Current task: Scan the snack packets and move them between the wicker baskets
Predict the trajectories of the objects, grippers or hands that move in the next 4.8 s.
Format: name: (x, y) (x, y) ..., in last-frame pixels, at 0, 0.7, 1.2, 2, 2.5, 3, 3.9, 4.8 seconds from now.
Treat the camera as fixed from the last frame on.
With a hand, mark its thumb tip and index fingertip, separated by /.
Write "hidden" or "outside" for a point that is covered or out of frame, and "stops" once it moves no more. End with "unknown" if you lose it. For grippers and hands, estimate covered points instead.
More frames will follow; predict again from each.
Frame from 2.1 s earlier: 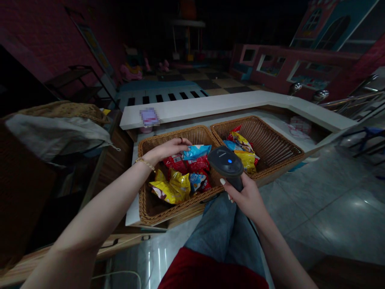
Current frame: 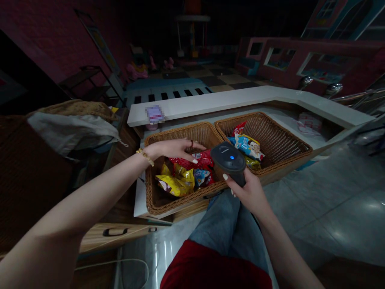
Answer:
yellow snack packet: (185, 177) (197, 156) (197, 144) (198, 142) (236, 121) (261, 138) stops
yellow snack packet: (171, 185) (171, 185) (171, 185) (171, 185) (171, 185) (171, 185) (179, 184) (196, 162)
left hand: (195, 163)/(207, 151) (198, 151)/(201, 148) (197, 135)/(192, 135) (196, 134)/(191, 133) (220, 113)/(220, 115) (190, 160)/(201, 149) (175, 194)/(187, 185) (198, 161)/(200, 157)

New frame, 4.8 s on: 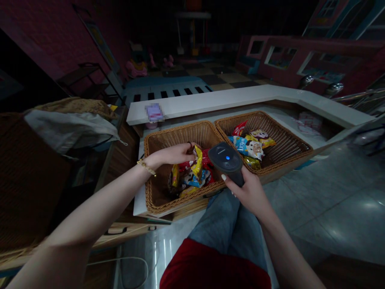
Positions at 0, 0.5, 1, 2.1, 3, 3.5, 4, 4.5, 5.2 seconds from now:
yellow snack packet: (197, 161) (198, 161) (200, 145) (212, 126) (247, 136) stops
yellow snack packet: (174, 177) (174, 177) (174, 177) (174, 177) (175, 175) (173, 174) (200, 135) (197, 131) (209, 119)
left hand: (199, 160)/(201, 156) (202, 155)/(202, 145) (200, 143)/(199, 131) (210, 118)/(208, 109) (182, 159)/(176, 159) (175, 170)/(175, 169) (193, 134)/(192, 126) (190, 132)/(188, 123) (199, 119)/(199, 109)

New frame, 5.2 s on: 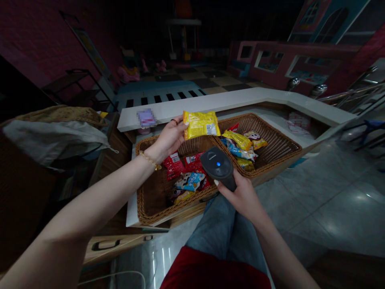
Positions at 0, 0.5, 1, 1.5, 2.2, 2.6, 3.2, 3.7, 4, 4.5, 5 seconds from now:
yellow snack packet: (201, 124) (224, 125) stops
red snack packet: (174, 165) (174, 165) (175, 169) (173, 172) (193, 137) (199, 139) (198, 138) (199, 138) (199, 137) (230, 127) (230, 127)
left hand: (191, 125)/(191, 115) (196, 136)/(202, 127) (176, 161)/(180, 163) (174, 169)/(174, 166) (191, 136)/(188, 134) (200, 139)/(190, 140) (197, 136)/(189, 139) (199, 137)/(190, 141) (197, 135)/(189, 138) (209, 135)/(210, 123) (194, 163)/(196, 160)

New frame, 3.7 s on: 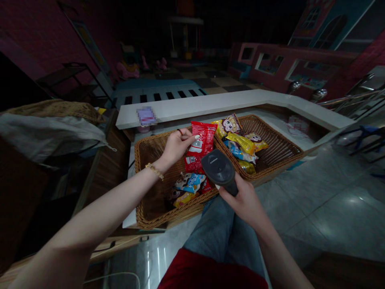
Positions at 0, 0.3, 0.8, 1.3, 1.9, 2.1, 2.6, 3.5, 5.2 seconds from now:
red snack packet: (202, 139) (202, 138) (234, 129) stops
red snack packet: (193, 163) (193, 163) (193, 163) (195, 164) (194, 152) (196, 143) (201, 134) (205, 137) (259, 164)
left hand: (202, 137)/(192, 141) (199, 135)/(191, 138) (211, 135)/(212, 123) (194, 163)/(196, 160) (191, 153)/(191, 150) (191, 141)/(191, 138) (194, 136)/(190, 133) (200, 138)/(194, 137) unknown

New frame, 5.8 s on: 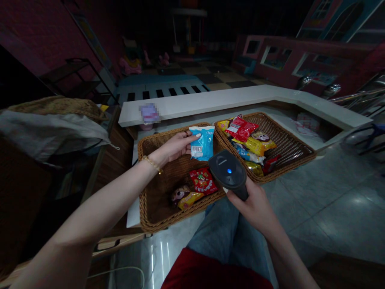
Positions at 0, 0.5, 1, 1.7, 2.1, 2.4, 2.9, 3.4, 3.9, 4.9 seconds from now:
blue snack packet: (202, 143) (203, 140) (203, 139) (229, 121) (277, 150) stops
red snack packet: (203, 180) (203, 180) (203, 180) (203, 180) (203, 180) (206, 181) (203, 170) (200, 157) (202, 136) (205, 139)
left hand: (201, 136)/(199, 138) (201, 135)/(200, 136) (200, 135)/(198, 135) (226, 114)/(227, 115) (207, 153)/(212, 151) (198, 178)/(208, 180) unknown

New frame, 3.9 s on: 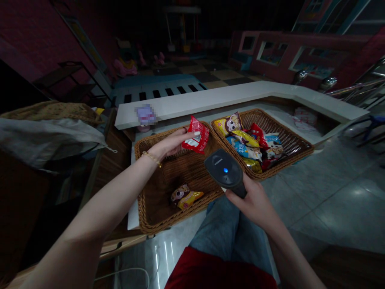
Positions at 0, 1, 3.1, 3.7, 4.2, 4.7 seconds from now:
red snack packet: (197, 136) (201, 138) (264, 146) stops
yellow snack packet: (186, 197) (186, 197) (187, 197) (196, 164) (195, 160) (195, 155)
left hand: (199, 133)/(201, 133) (199, 131)/(206, 132) (186, 199)/(190, 195) (195, 170)/(198, 170) unknown

